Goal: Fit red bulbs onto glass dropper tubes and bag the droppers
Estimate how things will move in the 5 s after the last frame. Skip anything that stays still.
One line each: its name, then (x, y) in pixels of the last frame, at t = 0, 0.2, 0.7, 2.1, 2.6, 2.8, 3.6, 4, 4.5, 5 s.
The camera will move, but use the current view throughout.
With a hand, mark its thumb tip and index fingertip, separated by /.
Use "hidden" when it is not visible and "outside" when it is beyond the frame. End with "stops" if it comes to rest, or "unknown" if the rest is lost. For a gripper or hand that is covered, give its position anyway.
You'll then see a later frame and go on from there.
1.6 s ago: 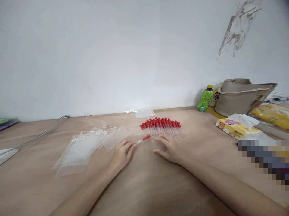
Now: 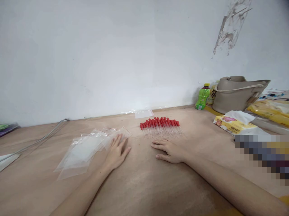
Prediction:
clear plastic zip bag: (116, 139) (119, 140) (141, 156) (148, 159) (148, 158) (148, 158) (152, 155) (152, 155) (154, 156) (154, 156)
glass dropper with red bulb: hidden hidden hidden hidden (161, 121) (168, 125) (159, 152) (154, 159) stops
left hand: (130, 148)/(128, 137) (128, 153)/(124, 141) (139, 164)/(144, 149) (141, 169)/(146, 154) (139, 168)/(145, 155) (140, 170)/(144, 152) (145, 168)/(148, 149) (147, 169)/(150, 154) (145, 164)/(144, 164) (145, 165)/(150, 155)
right hand: (158, 157)/(151, 146) (159, 157)/(152, 146) (161, 166)/(152, 153) (161, 118)/(159, 119) (160, 114)/(160, 116) (172, 114)/(171, 116) (167, 150)/(167, 150) (164, 155)/(165, 159) (165, 124)/(163, 124) (154, 117)/(155, 119)

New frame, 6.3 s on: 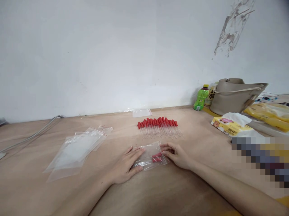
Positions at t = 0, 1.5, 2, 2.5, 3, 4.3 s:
glass dropper with red bulb: hidden (171, 135) (160, 151) (150, 155) (150, 157) (150, 157)
right hand: (163, 152)/(159, 147) (177, 125)/(176, 124) (166, 150)/(165, 148) (161, 153)/(158, 152) (166, 129)/(166, 129) (167, 145)/(168, 144)

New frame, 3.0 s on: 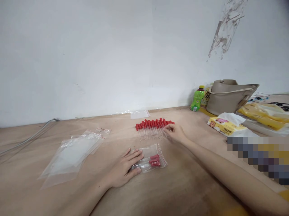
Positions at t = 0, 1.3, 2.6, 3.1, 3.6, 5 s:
glass dropper with red bulb: hidden (158, 149) (148, 157) (148, 157) (148, 157) hidden
glass dropper with red bulb: hidden hidden (168, 125) (169, 132) (157, 148) (151, 152)
right hand: (164, 130)/(164, 131) (166, 147)/(167, 145) (163, 118)/(164, 120) (173, 121)/(174, 124) (166, 144)/(166, 144) (157, 147)/(156, 149)

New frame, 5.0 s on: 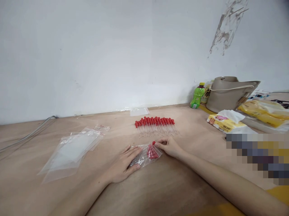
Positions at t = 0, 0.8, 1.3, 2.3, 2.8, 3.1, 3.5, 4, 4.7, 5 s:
clear plastic zip bag: (144, 155) (146, 155) (146, 155) (123, 139) (121, 132) stops
clear plastic zip bag: hidden hidden hidden (87, 140) (87, 140) (86, 142) (95, 134) (144, 153) stops
left hand: (140, 166)/(144, 149) (140, 166)/(145, 150) (140, 167)/(145, 151) (122, 148)/(128, 142) (103, 139)/(101, 133) (89, 141)/(87, 143) (95, 136)/(95, 132) (140, 164)/(144, 151) (138, 163)/(143, 150) (135, 162)/(141, 152)
right hand: (156, 144)/(155, 145) (155, 145)/(154, 148) (159, 152)/(159, 143) (158, 154)/(154, 153) (159, 154)/(155, 152) (159, 154)/(155, 152) (158, 154)/(154, 152) (159, 150)/(156, 151) (157, 159)/(150, 154) (159, 151)/(154, 149)

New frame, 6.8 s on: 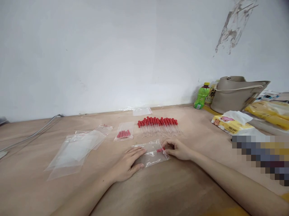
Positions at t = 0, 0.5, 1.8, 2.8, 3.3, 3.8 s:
glass dropper with red bulb: (154, 152) (152, 156) (154, 161) stops
glass dropper with red bulb: hidden hidden (165, 122) (162, 153) (153, 157) (153, 157)
left hand: (143, 165)/(147, 151) (144, 165)/(148, 153) (142, 165)/(148, 159) (143, 167)/(147, 150) (143, 166)/(148, 154) (142, 161)/(149, 154)
right hand: (163, 152)/(163, 151) (160, 150)/(162, 158) (161, 117)/(162, 119) (168, 152)/(168, 151) (168, 140)/(168, 143) (163, 119)/(164, 118)

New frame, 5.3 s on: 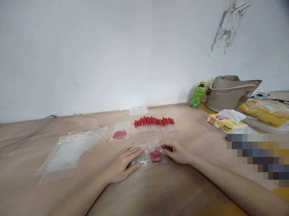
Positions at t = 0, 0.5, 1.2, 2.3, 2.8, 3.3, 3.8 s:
glass dropper with red bulb: hidden (169, 123) (170, 127) (150, 151) (149, 151) stops
right hand: (161, 152)/(157, 151) (164, 118)/(164, 116) (174, 119)/(174, 118) (158, 147)/(157, 146) (157, 146)/(155, 148) (169, 124)/(170, 125) (167, 120)/(169, 124)

